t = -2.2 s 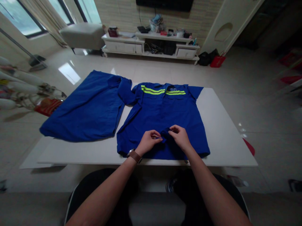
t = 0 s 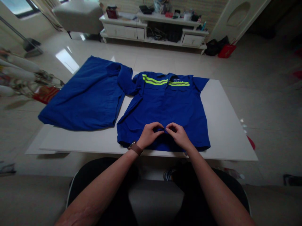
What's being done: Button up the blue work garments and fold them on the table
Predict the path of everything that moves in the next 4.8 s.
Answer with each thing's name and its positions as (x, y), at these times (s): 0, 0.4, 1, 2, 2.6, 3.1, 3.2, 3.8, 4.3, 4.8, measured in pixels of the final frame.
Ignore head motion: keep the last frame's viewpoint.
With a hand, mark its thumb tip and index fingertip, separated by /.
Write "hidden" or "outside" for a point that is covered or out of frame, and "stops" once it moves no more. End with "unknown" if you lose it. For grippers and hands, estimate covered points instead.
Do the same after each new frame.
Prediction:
left hand: (164, 131)/(164, 129) (161, 129)/(162, 129) (159, 130)/(164, 132) (148, 139)/(154, 136) (158, 141)/(159, 141) (160, 139)/(160, 138) (164, 135)/(161, 139) (161, 141)/(162, 140) (160, 136)/(163, 135) (163, 131)/(162, 132)
right hand: (165, 129)/(166, 130) (164, 130)/(165, 129) (165, 129)/(165, 130) (168, 136)/(167, 132) (166, 137)/(164, 139) (169, 136)/(167, 138) (170, 136)/(168, 138) (168, 137)/(165, 139) (164, 134)/(163, 134) (164, 133)/(164, 133)

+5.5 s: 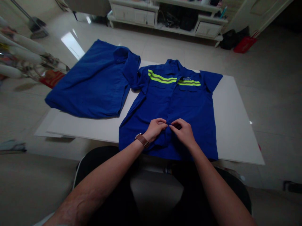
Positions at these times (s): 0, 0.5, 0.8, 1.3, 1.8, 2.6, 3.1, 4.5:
blue work shirt with yellow reflective stripes: (171, 108) (171, 108) (171, 108) (171, 108) (170, 114) stops
left hand: (169, 126)/(166, 123) (169, 127)/(166, 121) (169, 128)/(166, 121) (162, 135)/(164, 131) (153, 165)/(157, 163) (169, 130)/(170, 129) (168, 128)/(170, 128) (169, 125)/(168, 125)
right hand: (170, 125)/(171, 126) (172, 124)/(172, 127) (172, 124)/(173, 127) (174, 128)/(171, 125) (173, 130)/(167, 126) (176, 128)/(174, 129) (173, 129)/(170, 126) (172, 127)/(171, 122)

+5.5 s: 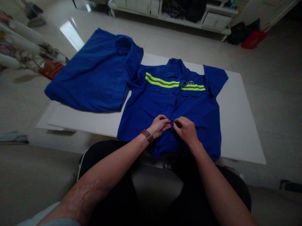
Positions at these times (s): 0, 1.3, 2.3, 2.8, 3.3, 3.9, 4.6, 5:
blue work shirt with yellow reflective stripes: (173, 109) (173, 108) (173, 112) (174, 113) (173, 117) stops
left hand: (170, 122)/(166, 118) (173, 124)/(170, 116) (169, 141)/(171, 136) (167, 127)/(169, 123) (168, 127)/(168, 127) (171, 124)/(173, 124) (170, 124)/(173, 124) (174, 123)/(172, 123)
right hand: (174, 123)/(173, 125) (175, 119)/(177, 122) (176, 121)/(174, 119) (180, 123)/(181, 114) (175, 126)/(176, 119) (175, 126)/(176, 120) (174, 125)/(171, 119) (173, 124)/(171, 118)

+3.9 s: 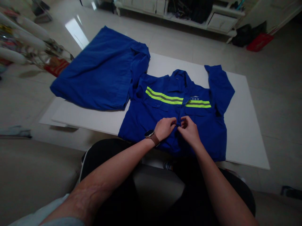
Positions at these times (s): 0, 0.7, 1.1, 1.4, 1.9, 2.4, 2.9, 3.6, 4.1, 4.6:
blue work shirt with yellow reflective stripes: (177, 117) (177, 117) (177, 117) (176, 117) (177, 117) (176, 117) (178, 123) (176, 125) stops
left hand: (174, 125)/(177, 125) (174, 125)/(176, 125) (178, 124)/(176, 124) (175, 122)/(174, 122) (175, 123)/(172, 118) (175, 127)/(173, 120) (176, 138)/(176, 135) (174, 128)/(173, 125) (176, 129)/(176, 125) (176, 124)/(179, 124)
right hand: (179, 127)/(180, 121) (178, 126)/(175, 120) (177, 125)/(175, 119) (178, 124)/(177, 119) (179, 123)/(179, 124) (178, 124)/(177, 126) (184, 121)/(187, 118) (180, 124)/(184, 118) stops

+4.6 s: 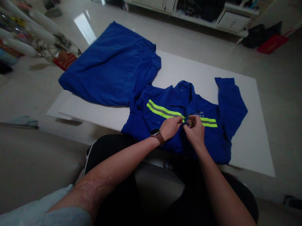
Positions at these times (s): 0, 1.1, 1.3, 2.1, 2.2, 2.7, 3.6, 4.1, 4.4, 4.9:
blue work shirt with yellow reflective stripes: (181, 126) (180, 124) (180, 124) (179, 125) (179, 124) (184, 119) (187, 122) (189, 125) (206, 131) (199, 131)
left hand: (180, 124)/(183, 124) (183, 121)/(178, 120) (181, 121)/(178, 119) (181, 122)/(183, 117) (176, 120)/(178, 113) (175, 110)/(172, 103) unknown
right hand: (185, 125)/(188, 118) (184, 123)/(184, 119) (184, 122)/(184, 119) (187, 119)/(186, 121) (188, 120)/(188, 119) (196, 117)/(201, 112) unknown

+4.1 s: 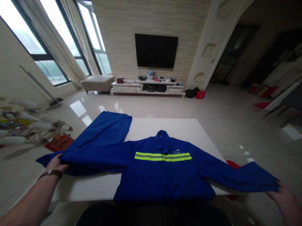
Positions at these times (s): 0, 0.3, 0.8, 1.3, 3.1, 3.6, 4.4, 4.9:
blue work shirt with yellow reflective stripes: (163, 168) (163, 171) (163, 172) (161, 166) (156, 150) (158, 162) (161, 185) (154, 189)
left hand: (73, 142)/(78, 142) (100, 121)/(96, 123) (147, 188)/(149, 188) (136, 176)/(139, 166) (146, 130)/(146, 128) unknown

